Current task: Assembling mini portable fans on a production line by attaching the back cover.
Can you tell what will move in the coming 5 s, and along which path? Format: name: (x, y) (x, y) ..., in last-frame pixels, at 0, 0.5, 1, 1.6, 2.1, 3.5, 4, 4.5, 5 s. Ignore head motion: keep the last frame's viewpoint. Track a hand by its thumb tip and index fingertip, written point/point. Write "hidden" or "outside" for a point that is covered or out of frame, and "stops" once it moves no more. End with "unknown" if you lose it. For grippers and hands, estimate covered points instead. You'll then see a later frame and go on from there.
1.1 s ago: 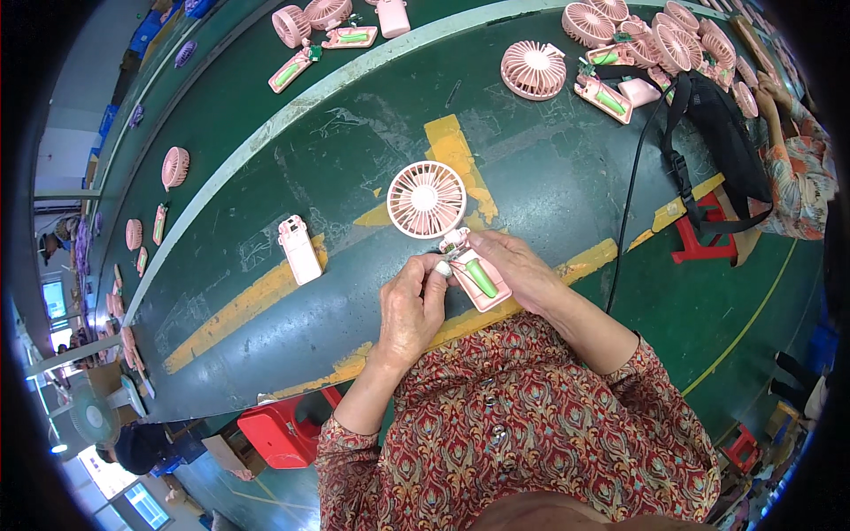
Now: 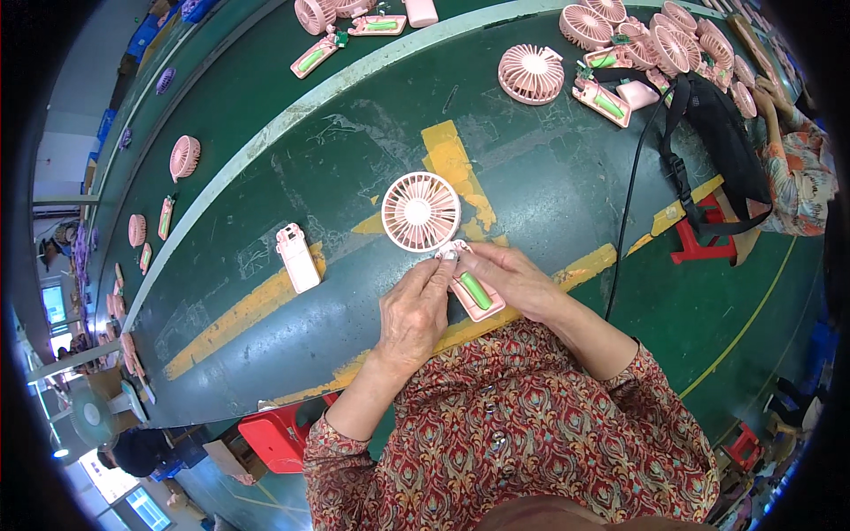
pink fan back cover: (297, 258) (297, 258) (297, 258) (308, 251) (374, 268) (433, 284) (442, 282) (445, 285) (450, 287)
left hand: (440, 283)/(449, 260) (452, 295)/(454, 258) (450, 285)/(457, 239) (320, 270)/(304, 248) (430, 298)/(441, 265) (447, 317)/(408, 282) (456, 316)/(416, 276) (462, 317)/(421, 268) (471, 325)/(431, 279)
right hand: (469, 252)/(451, 259) (464, 278)/(448, 260) (467, 253)/(450, 256) (467, 248)/(447, 256) (469, 249)/(449, 251) (462, 254)/(441, 245) (455, 282)/(433, 247) (458, 288)/(436, 247) (451, 273)/(440, 252)

